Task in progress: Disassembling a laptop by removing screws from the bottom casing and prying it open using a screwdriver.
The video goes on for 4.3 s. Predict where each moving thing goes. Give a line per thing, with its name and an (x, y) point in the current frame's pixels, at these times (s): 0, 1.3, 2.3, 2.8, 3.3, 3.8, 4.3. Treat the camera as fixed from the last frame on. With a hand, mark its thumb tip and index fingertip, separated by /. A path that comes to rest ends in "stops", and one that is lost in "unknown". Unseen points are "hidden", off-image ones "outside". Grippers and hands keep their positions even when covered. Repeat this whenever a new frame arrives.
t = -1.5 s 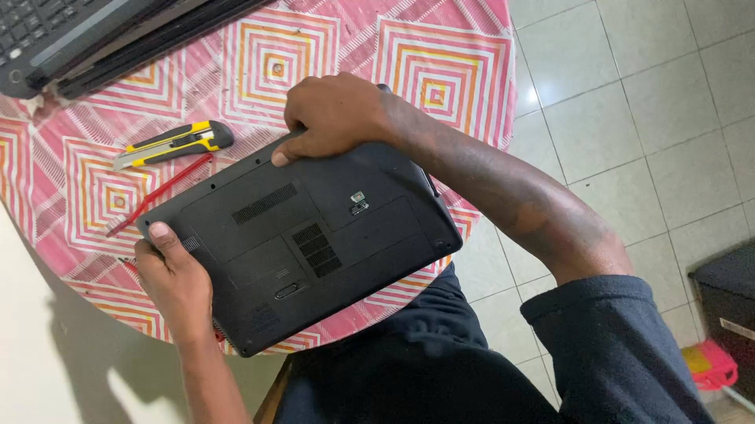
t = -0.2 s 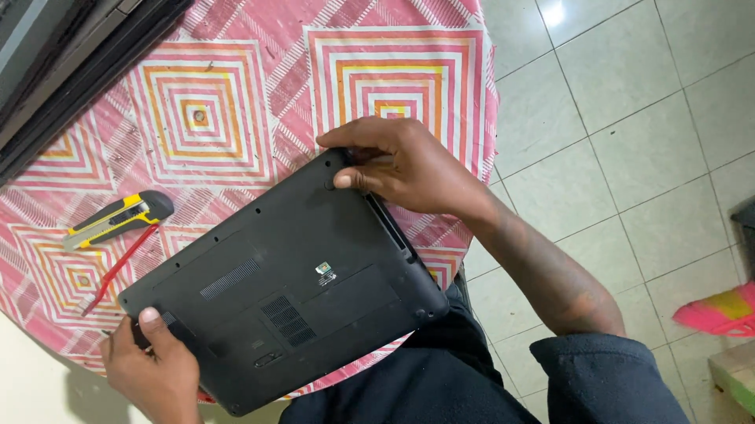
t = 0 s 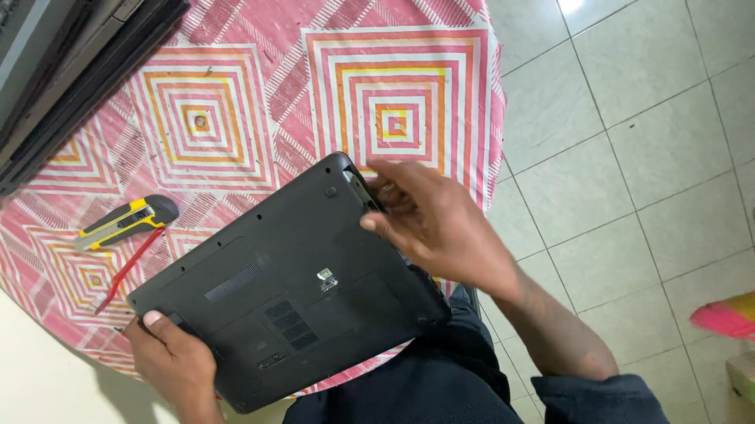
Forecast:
black laptop with vented bottom casing: (290, 286) (276, 289) (231, 324) (231, 324) (259, 314) (293, 326) (293, 326)
red screwdriver with brown mottled handle: (210, 371) (210, 371) (124, 400) (323, 234) (385, 210) (441, 215) (490, 225)
left hand: (148, 316)/(152, 312) (120, 343)/(123, 329) outside (120, 328)/(128, 298) (183, 278)/(172, 251) (183, 242)/(180, 219) (215, 73)/(221, 60)
right hand: (366, 221)/(366, 164) (365, 214)/(355, 174) (245, 343)/(214, 367) (253, 321)/(242, 335) (342, 273)/(331, 269) (383, 288)/(396, 279) (434, 295)/(456, 281)

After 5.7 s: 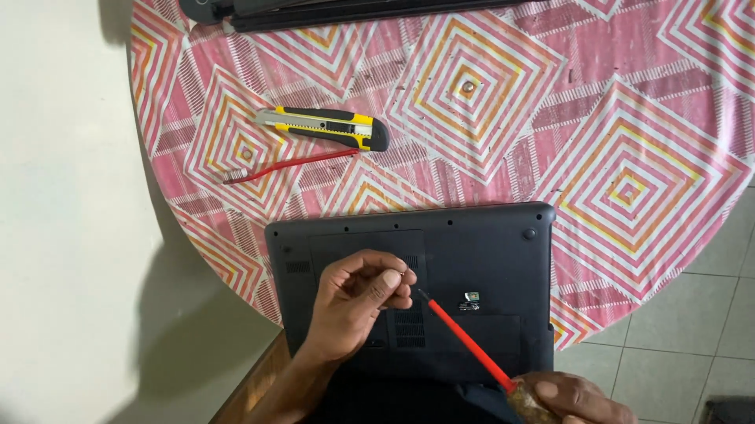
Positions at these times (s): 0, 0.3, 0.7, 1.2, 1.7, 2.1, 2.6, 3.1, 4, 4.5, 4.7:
red screwdriver with brown mottled handle: (513, 389) (523, 397) (525, 394) (535, 390) (512, 376) (535, 360) (570, 357) (554, 356) (501, 354) (505, 349) (505, 348)
tiny dark screw: (409, 280) (396, 284) (382, 284) (370, 277) (360, 281) (326, 232) stops
left hand: (396, 279)/(405, 269) (399, 284)/(408, 283) (392, 284)/(404, 285) (388, 281)/(400, 284) (385, 282)/(397, 283) (380, 275)/(400, 272) (345, 260)/(341, 247) (347, 260)/(350, 251) (361, 243)/(357, 250) (380, 231)/(383, 227) (378, 225)/(380, 222)
right hand: (582, 396)/(608, 418) (550, 374)/(540, 383) (552, 377)/(525, 384) (567, 379)/(537, 378) (544, 397)/(543, 369) (577, 398)/(574, 347) (668, 360)/(643, 344) unknown

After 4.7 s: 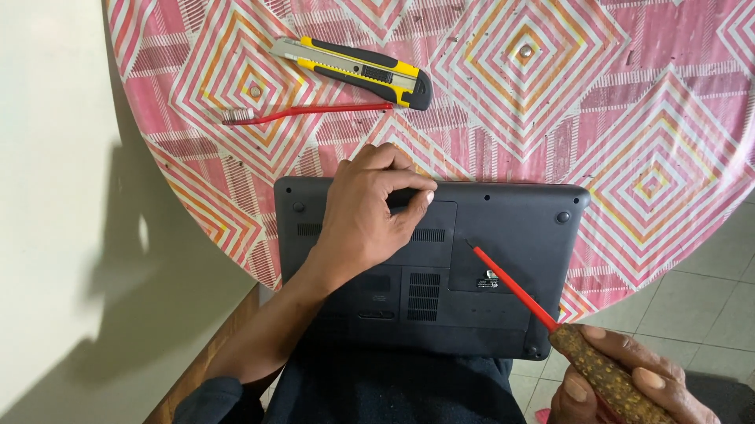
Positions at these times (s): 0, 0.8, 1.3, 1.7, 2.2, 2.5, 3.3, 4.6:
red screwdriver with brown mottled handle: (557, 330) (493, 255) (478, 244) (470, 237) (456, 222) (437, 211) (427, 214) (404, 210)
left hand: (431, 191)/(435, 189) (412, 199)/(420, 187) stops
right hand: (569, 367)/(644, 357) (515, 296)/(611, 291) (500, 287)/(575, 276) (491, 274)/(565, 281) (478, 265)/(518, 240) (485, 273)/(499, 231) (483, 293)/(490, 282) (445, 296)/(448, 284)

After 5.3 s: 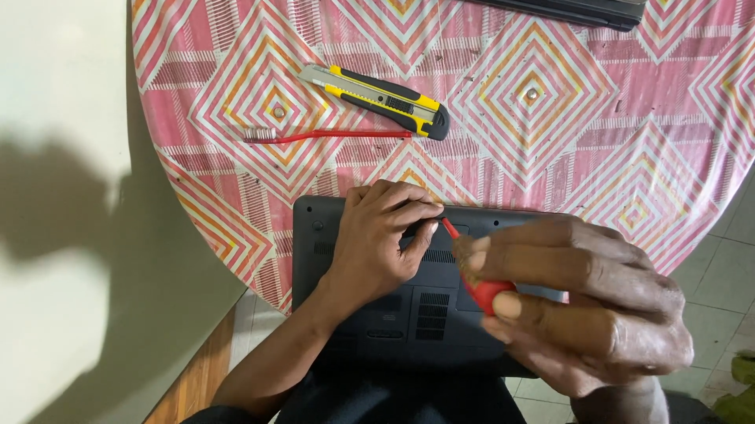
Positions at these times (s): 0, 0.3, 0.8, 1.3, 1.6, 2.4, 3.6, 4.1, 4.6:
red screwdriver with brown mottled handle: (462, 244) (462, 243) (475, 248) (471, 247) (470, 250) (471, 256) (478, 232) (476, 228) (491, 236)
right hand: (498, 322)/(511, 308) (507, 319)/(505, 302) (475, 309)/(529, 304) (499, 326)/(532, 306) (489, 327)/(521, 303) (457, 322)/(520, 306) (492, 259)/(558, 251) (492, 252)/(555, 246) (505, 268)/(588, 267)

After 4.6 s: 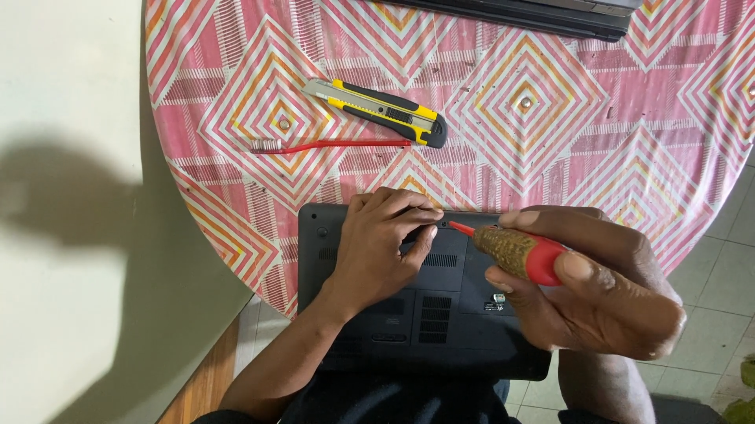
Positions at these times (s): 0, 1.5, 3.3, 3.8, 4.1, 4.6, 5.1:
red screwdriver with brown mottled handle: (483, 237) (532, 247) hidden (542, 392) (594, 383) (618, 333) (605, 313)
tiny dark screw: hidden hidden (370, 324) (465, 343) (524, 321) hidden hidden
left hand: (433, 227)/(442, 217) (230, 192)/(241, 181) (370, 327)/(371, 321) (464, 348)/(471, 344) (519, 325)/(533, 319) (596, 254)/(635, 235) (590, 241)/(623, 219)
right hand: (498, 267)/(570, 262) (574, 254)/(595, 228) unknown

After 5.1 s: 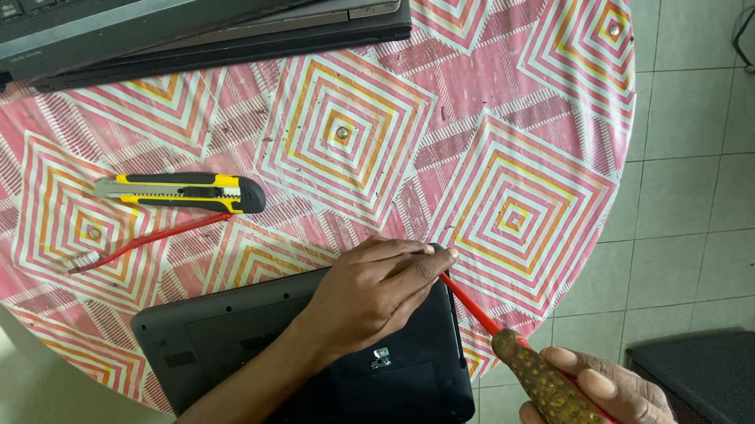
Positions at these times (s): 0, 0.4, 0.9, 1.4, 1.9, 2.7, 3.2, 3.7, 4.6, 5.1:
red screwdriver with brown mottled handle: (503, 339) (491, 326) (461, 307) (451, 312) (435, 315) (434, 316) (443, 313) (443, 320) (433, 316) (446, 323)
left hand: (432, 282)/(451, 253) (420, 280)/(442, 236) (411, 280)/(438, 250) (410, 279)/(437, 255) (409, 279)/(435, 252) (410, 273)/(434, 251) (410, 274)/(437, 252) (413, 275)/(438, 253) stops
right hand: (595, 374)/(561, 348) (594, 388)/(567, 357) (514, 409)/(524, 340) (475, 397)/(527, 398) outside/(495, 418) (463, 407)/(478, 414) (448, 412)/(499, 419) (421, 396)/outside (429, 405)/(470, 417) (493, 412)/(500, 411)

